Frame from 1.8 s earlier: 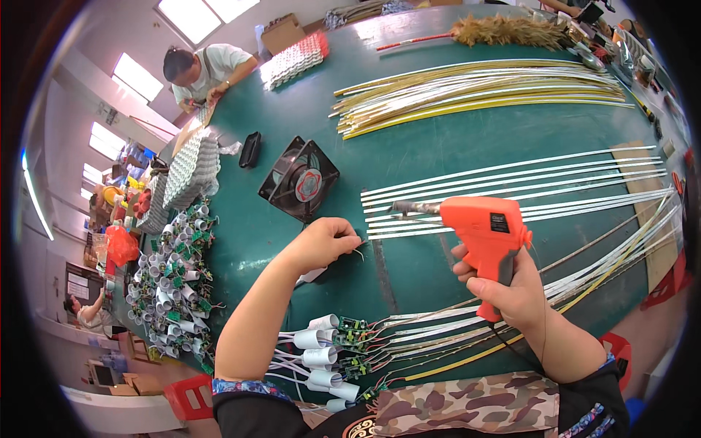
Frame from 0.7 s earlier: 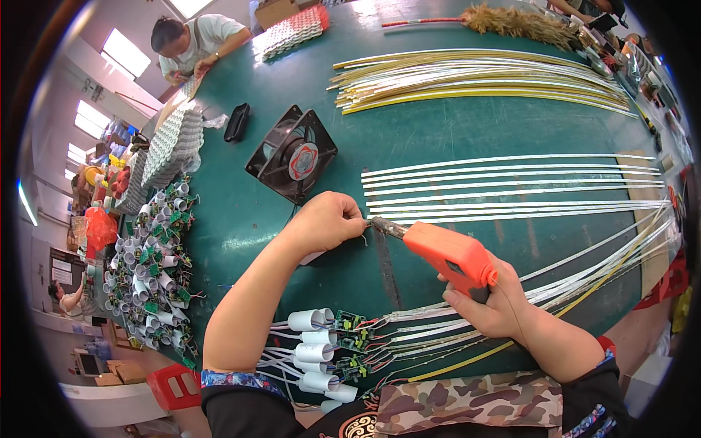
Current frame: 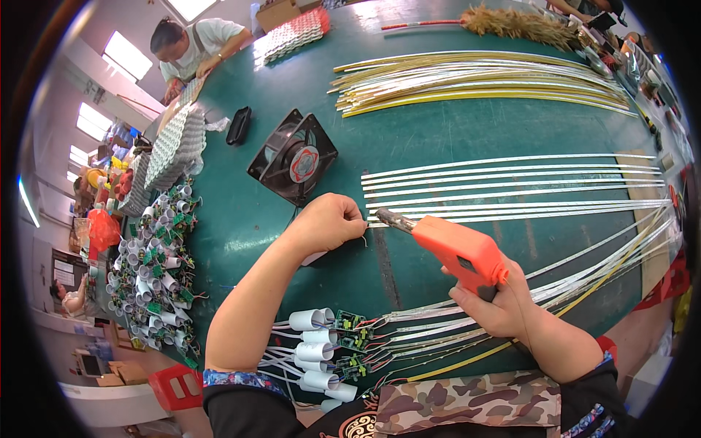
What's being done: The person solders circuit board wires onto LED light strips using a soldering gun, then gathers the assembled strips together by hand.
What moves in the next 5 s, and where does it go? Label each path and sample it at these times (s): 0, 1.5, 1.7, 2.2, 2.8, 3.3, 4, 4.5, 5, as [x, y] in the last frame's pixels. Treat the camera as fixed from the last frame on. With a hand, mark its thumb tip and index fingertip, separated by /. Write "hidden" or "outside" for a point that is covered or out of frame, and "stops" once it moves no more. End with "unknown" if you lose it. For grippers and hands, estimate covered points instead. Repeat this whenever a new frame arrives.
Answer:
left hand: [362, 228]/[354, 230] [358, 228]/[354, 227] [357, 229]/[355, 225] [355, 229]/[353, 225] [356, 230]/[352, 224] [355, 228]/[352, 224] [354, 244]/[360, 233] [358, 229]/[351, 226] [356, 228]/[352, 227]

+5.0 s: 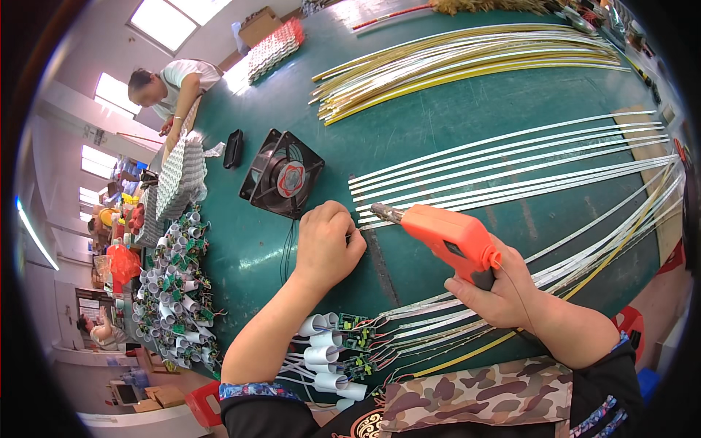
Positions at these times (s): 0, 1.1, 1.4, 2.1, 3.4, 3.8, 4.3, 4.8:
orange soldering gun: [451, 239] [437, 250] [439, 248] [445, 246] [562, 216] hidden hidden [620, 366]
small bunch of LED strips with circuit boards and white caps: [460, 316] [460, 316] [460, 316] [460, 316] [489, 321] [573, 288] [610, 230] [609, 202]
single white LED strip: [515, 196] [515, 196] [515, 196] [515, 196] [508, 282] hidden hidden hidden
left hand: [352, 231]/[347, 232] [356, 232]/[348, 234] [356, 232]/[347, 235] [357, 231]/[348, 234] [360, 308]/[363, 288] [430, 362]/[439, 326] [394, 350]/[394, 332] [385, 345]/[378, 329]
right hand: [450, 289]/[450, 234] [441, 295]/[439, 249] [441, 294]/[438, 241] [445, 292]/[443, 239] [534, 279]/[543, 227] [669, 288]/[679, 262] unknown

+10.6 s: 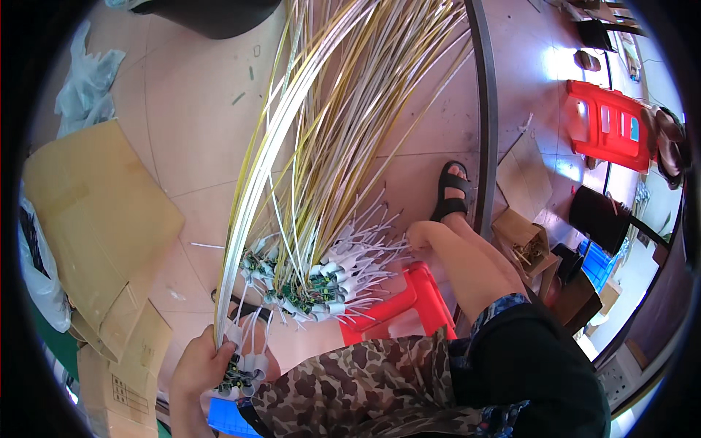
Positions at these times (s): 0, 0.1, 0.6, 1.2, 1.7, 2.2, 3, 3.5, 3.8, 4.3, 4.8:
small bunch of LED strips with circuit boards and white caps: [257, 175] [259, 178] [274, 183] [306, 142] [306, 136] [306, 187] [305, 175] hidden hidden hidden hidden
large bundle of LED strips with circuit boards and white caps: [334, 153] [334, 153] [334, 153] [334, 153] [334, 153] [334, 153] [334, 153] [308, 162] [308, 158] [306, 151] [298, 151]
loose circuit board with white cap and cord: hidden [404, 235] [441, 187] hidden hidden hidden hidden hidden hidden hidden hidden
left hand: [232, 346]/[224, 341] [235, 347]/[227, 342] [249, 336]/[243, 326] [271, 290]/[266, 273] [266, 312]/[264, 291] [284, 330]/[280, 315] [284, 262]/[258, 233] [314, 253]/[303, 224] [311, 248]/[295, 215] [325, 230]/[312, 205] [327, 213]/[309, 193]
right hand: [416, 245]/[416, 243] [415, 239]/[414, 237] [437, 185]/[419, 174] unknown

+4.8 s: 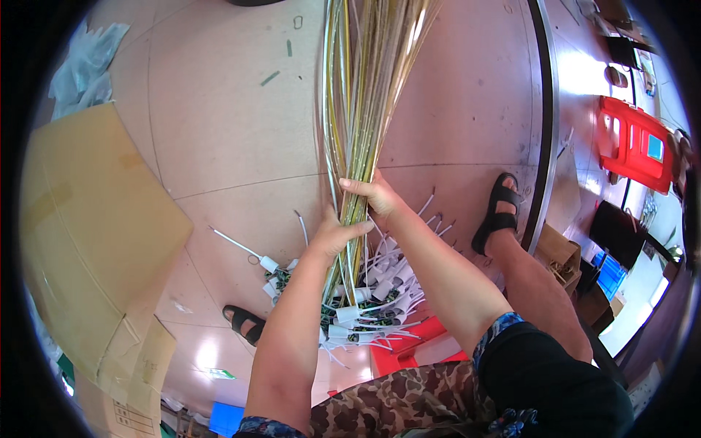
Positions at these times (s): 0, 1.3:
large bundle of LED strips with circuit boards and white caps: [359, 153] outside
left hand: [372, 226]/[345, 198] [379, 344]/[349, 313]
right hand: [340, 181]/[345, 167] [343, 366]/[335, 325]

